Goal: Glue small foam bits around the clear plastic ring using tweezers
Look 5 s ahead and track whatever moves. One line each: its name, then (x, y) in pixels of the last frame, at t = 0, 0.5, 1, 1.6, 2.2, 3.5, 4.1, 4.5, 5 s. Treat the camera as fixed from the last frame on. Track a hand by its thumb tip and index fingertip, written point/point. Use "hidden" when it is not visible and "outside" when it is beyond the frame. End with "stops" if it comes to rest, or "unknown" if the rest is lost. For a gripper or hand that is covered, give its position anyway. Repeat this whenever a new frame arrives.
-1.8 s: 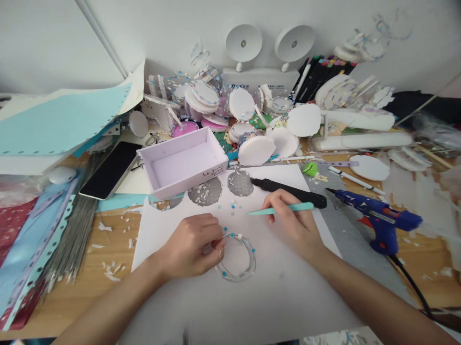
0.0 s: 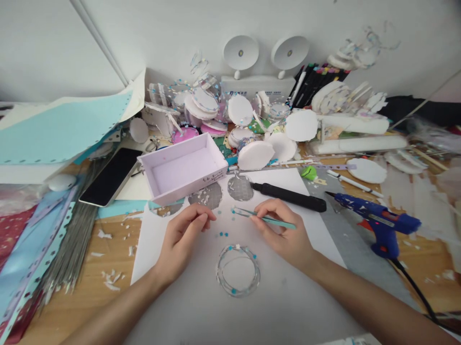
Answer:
teal tweezers: (267, 219) (269, 215) (271, 211) (270, 215) (277, 214) (271, 222) (281, 220) (268, 224) (274, 224)
left hand: (203, 214)/(213, 222) (203, 211)/(212, 219) (203, 208)/(211, 215) (203, 208)/(211, 216) (207, 212)/(216, 216) (205, 211)/(214, 217) (217, 222)/(222, 227) (214, 219)/(220, 225) (212, 219)/(220, 223)
right hand: (255, 219)/(260, 220) (256, 215)/(259, 212) (260, 211)/(266, 214) (261, 216)/(266, 219) (266, 214)/(272, 216) (262, 223)/(266, 227) (268, 218)/(276, 221) (257, 225)/(261, 229) (263, 224)/(267, 229)

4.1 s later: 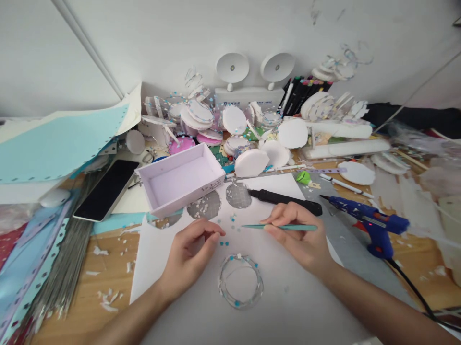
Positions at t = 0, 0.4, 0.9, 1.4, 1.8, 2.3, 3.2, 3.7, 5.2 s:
teal tweezers: (279, 227) (268, 231) (273, 232) (265, 226) (266, 219) (273, 240) (275, 232) (228, 259) (205, 278)
small white foam bit: hidden hidden hidden hidden hidden (230, 236) (230, 232) (204, 223) (221, 231)
left hand: (217, 232)/(223, 237) (214, 229)/(221, 235) (212, 229)/(220, 233) (213, 228)/(221, 234) (213, 228)/(221, 235) (227, 241)/(232, 239) (226, 237)/(232, 239) (216, 237)/(216, 264) (217, 247)/(202, 263)
right hand: (267, 226)/(276, 229) (257, 233)/(261, 237) (263, 231)/(267, 237) (258, 228)/(259, 233) (259, 221)/(263, 221) (260, 243)/(266, 241) (264, 235)/(272, 238) (232, 271)/(219, 271) unknown

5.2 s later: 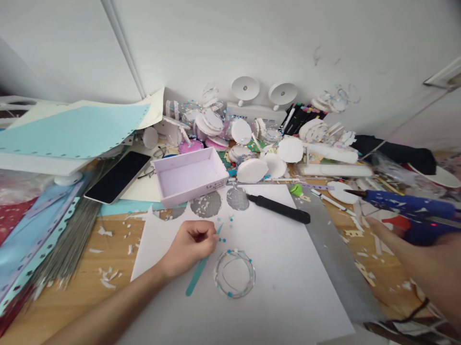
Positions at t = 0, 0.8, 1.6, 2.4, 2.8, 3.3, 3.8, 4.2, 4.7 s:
teal tweezers: (204, 262) (206, 266) (206, 269) (205, 271) (199, 262) (196, 255) (193, 246) (205, 245) (265, 218)
blue hot glue gun: hidden (280, 220) (278, 218) (274, 218) (295, 205) (350, 227) (346, 223) stops
small white foam bit: (222, 223) (228, 232) (229, 235) (228, 236) (224, 227) (219, 216) (211, 211) hidden hidden
left hand: (217, 237)/(202, 249) (216, 251)/(202, 253) (215, 253)/(203, 254) (216, 255)/(202, 255) (213, 244)/(195, 249) (214, 230)/(200, 248) (208, 221)/(202, 238) (207, 217)/(199, 232) (217, 220)/(207, 247)

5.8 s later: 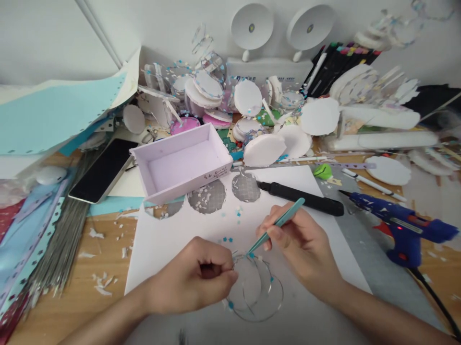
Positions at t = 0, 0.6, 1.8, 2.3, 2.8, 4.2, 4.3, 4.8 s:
teal tweezers: (272, 230) (275, 231) (271, 228) (271, 227) (285, 204) (277, 215) (277, 215) (272, 213)
clear plastic ring with foam dots: (253, 287) (254, 287) (256, 288) (256, 288) (246, 268) (246, 276) stops
left hand: (232, 276)/(213, 289) (233, 277)/(212, 289) (233, 276)/(210, 287) (234, 276)/(209, 287) (225, 258)/(204, 271) (202, 238)/(206, 256) (199, 239)/(201, 258) (196, 233)/(193, 254)
right hand: (270, 228)/(267, 230) (269, 231)/(268, 233) (271, 225)/(268, 223) (274, 221)/(270, 220) (271, 203)/(276, 204) (266, 216)/(278, 220) (267, 216)/(279, 219) (260, 211)/(270, 216)

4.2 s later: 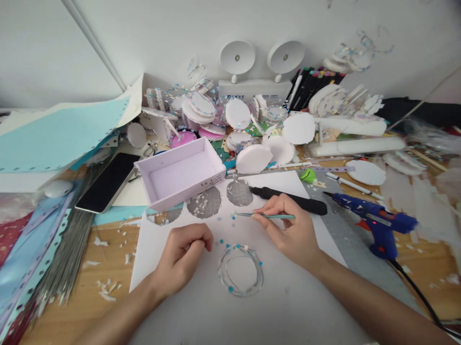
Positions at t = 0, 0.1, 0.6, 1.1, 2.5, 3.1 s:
teal tweezers: (267, 216) (266, 216) (262, 213) (271, 212) (270, 227) (267, 232)
left hand: (201, 239)/(204, 255) (198, 240)/(200, 257) (195, 234)/(193, 253) (197, 237)/(200, 255) (220, 235)/(223, 242) (222, 236)/(224, 242)
right hand: (257, 217)/(267, 219) (258, 217)/(268, 219) (252, 213)/(260, 216) (261, 211)/(273, 215) (263, 230)/(278, 228) (260, 235)/(275, 234)

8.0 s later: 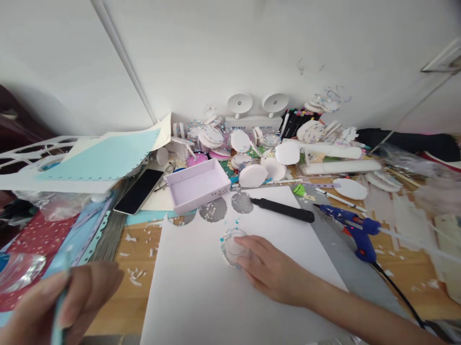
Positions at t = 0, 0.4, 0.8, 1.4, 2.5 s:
teal tweezers: hidden (185, 261) (205, 259) (208, 264) (213, 269)
blue hot glue gun: (354, 225) (354, 225) (354, 225) (355, 202) (278, 229)
small white foam bit: hidden (189, 218) (212, 220) (222, 226) (229, 238)
right hand: (252, 267)/(240, 263) (355, 279)/(359, 275) (342, 235)/(354, 239) (316, 210)/(331, 214) (268, 235)/(273, 228)

